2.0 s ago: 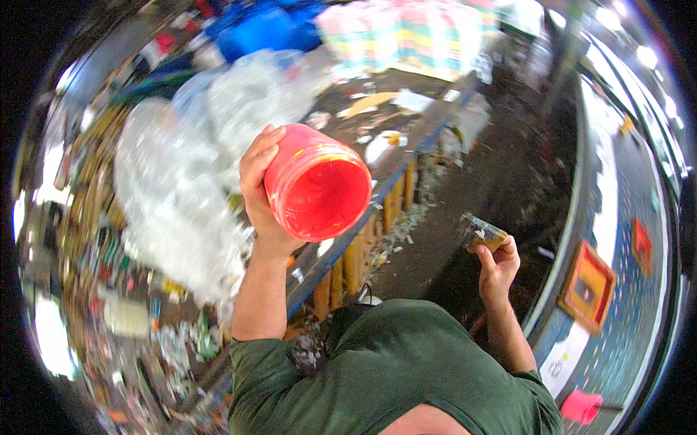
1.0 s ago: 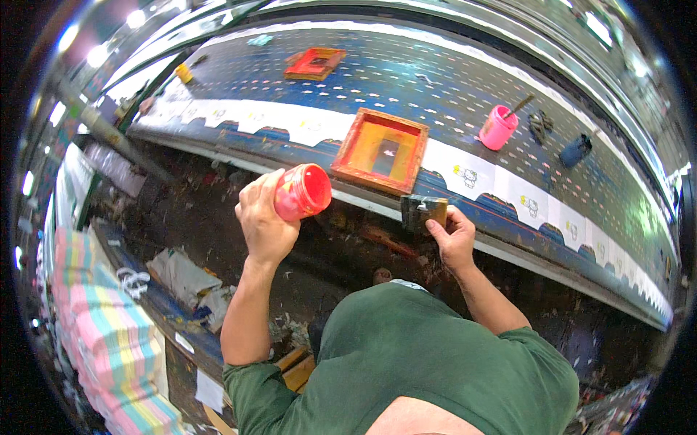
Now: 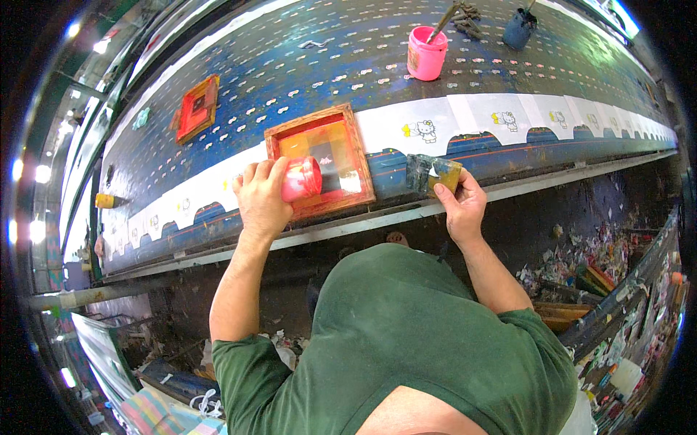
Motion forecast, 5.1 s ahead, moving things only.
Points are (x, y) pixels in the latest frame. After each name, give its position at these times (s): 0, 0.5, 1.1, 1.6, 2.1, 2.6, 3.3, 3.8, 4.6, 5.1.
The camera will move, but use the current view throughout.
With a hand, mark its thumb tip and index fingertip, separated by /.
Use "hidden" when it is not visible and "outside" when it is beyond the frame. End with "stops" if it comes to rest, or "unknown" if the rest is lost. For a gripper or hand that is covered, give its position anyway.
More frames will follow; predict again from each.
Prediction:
red ink jar: (300, 179) (312, 183) (281, 193) (293, 190) (304, 185) (280, 192) (233, 166) (239, 94) (252, 86) (252, 86)
small wooden squeegee: (433, 175) (434, 179) (383, 177) (370, 179) (379, 166) (331, 154) (334, 180) (337, 184) (339, 169) (340, 173)
left hand: (279, 193)/(285, 160) (288, 193)/(298, 161) (262, 205)/(268, 174) (275, 197)/(285, 168) (284, 195)/(292, 162) (283, 211)/(263, 174) (259, 182)/(225, 162) (257, 102)/(230, 91) (294, 176)/(291, 172) (306, 186)/(311, 180)
right hand: (435, 184)/(441, 176) (434, 188)/(440, 180) (391, 187)/(392, 175) (380, 184)/(378, 172) (387, 172)/(386, 160) (341, 159)/(332, 148) (354, 179)/(337, 165) (354, 187)/(340, 169) (348, 176)/(344, 155) (347, 176)/(337, 159)

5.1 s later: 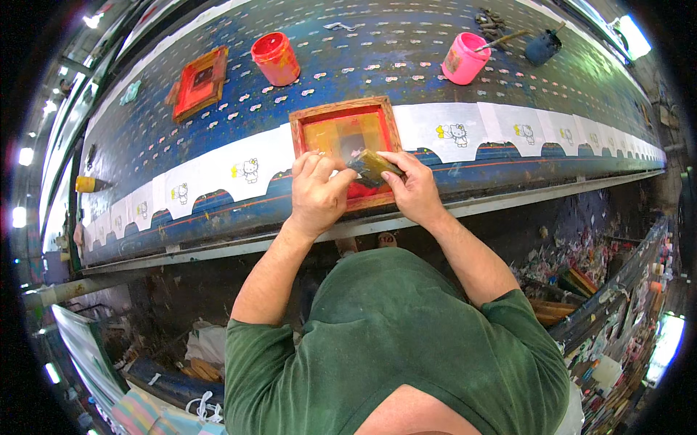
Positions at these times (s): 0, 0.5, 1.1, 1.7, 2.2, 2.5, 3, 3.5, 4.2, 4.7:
small wooden squeegee: (376, 167) (356, 195) (363, 196) (344, 197) (280, 300) (236, 320) (184, 332) (148, 333) (106, 306) (97, 281)
wooden printing screen with yellow mesh: (347, 153) (347, 153) (350, 161) (326, 148) (237, 279) (200, 310) (159, 328) (129, 335) (94, 295) (88, 266)
left hand: (343, 179)/(353, 174) (206, 322)/(181, 313) (305, 184)/(288, 161) (281, 186)/(271, 169) (234, 321)/(223, 317) (204, 347)/(200, 343) (174, 355)/(165, 358) (149, 358)/(141, 360) (102, 314)/(94, 312) (90, 283)/(85, 276)
right hand: (387, 173)/(379, 153) (374, 196)/(361, 187) (402, 182)/(410, 156) (395, 184)/(392, 158) (302, 261)/(281, 243) (241, 286)/(223, 274) (175, 306)/(165, 298) (131, 310)/(127, 309) (102, 291)/(98, 283) (97, 269)/(93, 259)

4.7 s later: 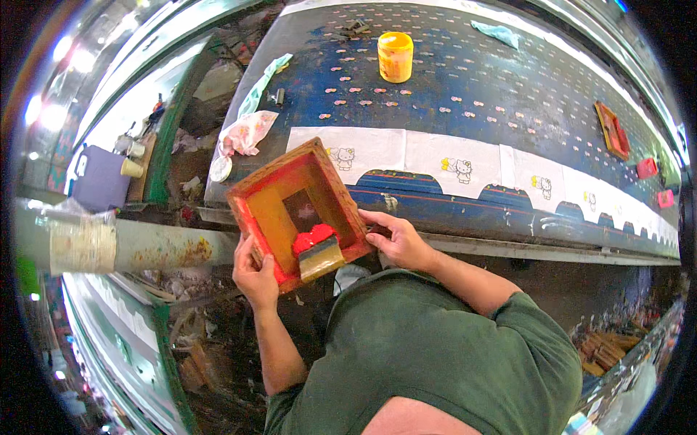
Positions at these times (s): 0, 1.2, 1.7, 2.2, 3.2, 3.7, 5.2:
small wooden squeegee: (320, 259) (348, 204) (348, 204) (348, 205) (329, 197) (341, 196) (345, 198)
wooden printing screen with yellow mesh: (300, 214) (341, 166) stops
left hand: (267, 255)/(252, 235) (304, 178)/(307, 166) (305, 178)/(308, 167) (305, 179)/(309, 173) (298, 180)/(296, 150) (302, 171)/(302, 153) (305, 177)/(303, 152)

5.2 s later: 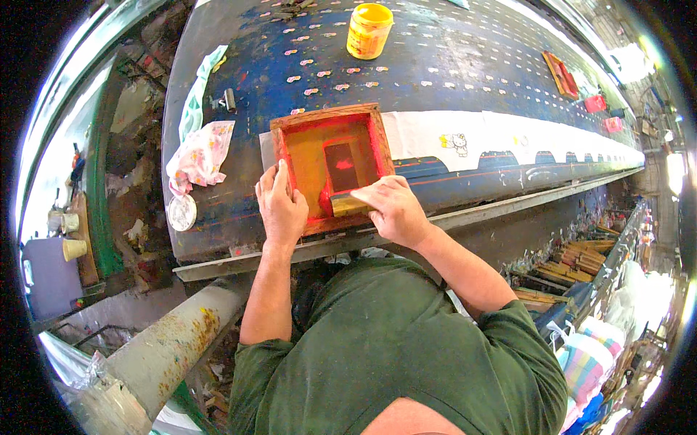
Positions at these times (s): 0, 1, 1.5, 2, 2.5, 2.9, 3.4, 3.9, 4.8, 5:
small wooden squeegee: (351, 202) (449, 177) (469, 180) (472, 179) (468, 182) (460, 161) (454, 146) (466, 181) (527, 174) (530, 174)
wooden printing screen with yellow mesh: (333, 167) (430, 148) (446, 152) (448, 152) (442, 152) (436, 151) (434, 154) (440, 151) (514, 146) (515, 147)
left hand: (291, 190)/(281, 161) (386, 172)/(386, 144) (405, 177)/(407, 167) (409, 176)/(411, 172) (409, 172)/(412, 171) (403, 173)/(403, 172) (401, 174)/(402, 172) (407, 172)/(410, 172) (484, 160)/(488, 158) (483, 160)/(486, 157)
right hand: (372, 210)/(356, 194) (460, 184)/(464, 173) (478, 187)/(484, 177) (481, 187)/(482, 174) (479, 187)/(469, 178) (474, 160)/(460, 154) (466, 150)/(452, 142) (477, 187)/(470, 176) (533, 180)/(535, 172) (535, 179)/(538, 173)

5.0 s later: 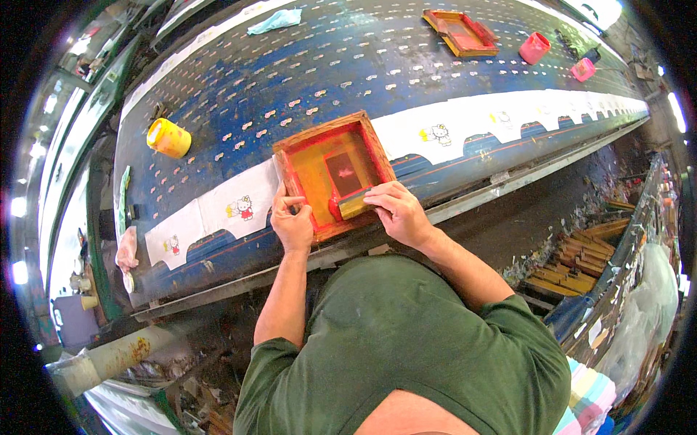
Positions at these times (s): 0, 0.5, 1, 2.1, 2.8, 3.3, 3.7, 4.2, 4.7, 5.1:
small wooden squeegee: (357, 204) (360, 202) (362, 200) (339, 164) (359, 205) (424, 181) (456, 173) stops
wooden printing screen with yellow mesh: (335, 174) (339, 174) (341, 174) (340, 176) (340, 173) (399, 147) (431, 143) (433, 144) (425, 145) (424, 147)
left hand: (305, 204)/(301, 200) (312, 203)/(306, 201) (314, 203)/(313, 201) (308, 207)/(305, 206) (306, 204)/(306, 202) (365, 178)/(367, 175) (397, 170)/(395, 166) (399, 170)/(397, 169) stops
right hand: (378, 206)/(369, 199) (381, 202)/(372, 195) (384, 201)/(373, 192) (362, 164)/(338, 159) (379, 207)/(367, 200) (443, 186)/(437, 177) (472, 177)/(468, 170) (473, 174)/(470, 167) (473, 175)/(463, 167) (469, 166)/(456, 161)

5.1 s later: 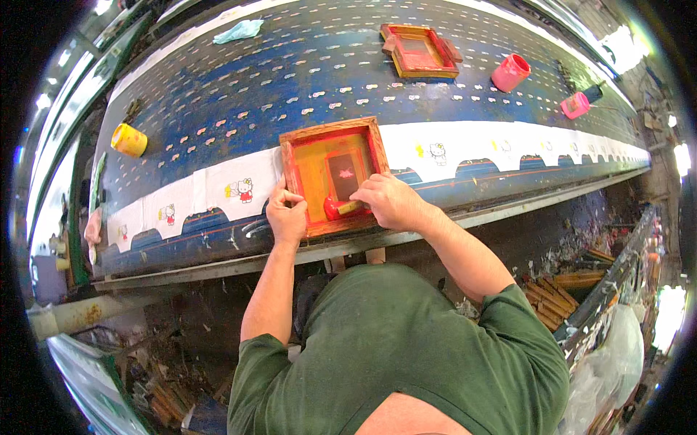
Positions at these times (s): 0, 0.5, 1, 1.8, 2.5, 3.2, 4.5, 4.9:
small wooden squeegee: (352, 207) (338, 158) (348, 209) (415, 198) (448, 196) (446, 179) (468, 189) (510, 185)
wooden printing screen with yellow mesh: (334, 176) (334, 178) (334, 178) (394, 160) (427, 163) (422, 161) (452, 152) (494, 152)
left hand: (301, 201)/(299, 202) (298, 203)/(294, 201) (300, 202)/(298, 203) (359, 185)/(358, 189) (386, 188)/(383, 186) (393, 182)/(393, 184) (419, 176)/(423, 175) (464, 170)/(467, 169)
right hand: (370, 204)/(355, 197) (356, 158)/(337, 150) (366, 214)/(349, 203) (430, 207)/(426, 198) (461, 201)/(461, 193) (460, 179)/(445, 172) (480, 198)/(480, 186) (518, 193)/(519, 184)

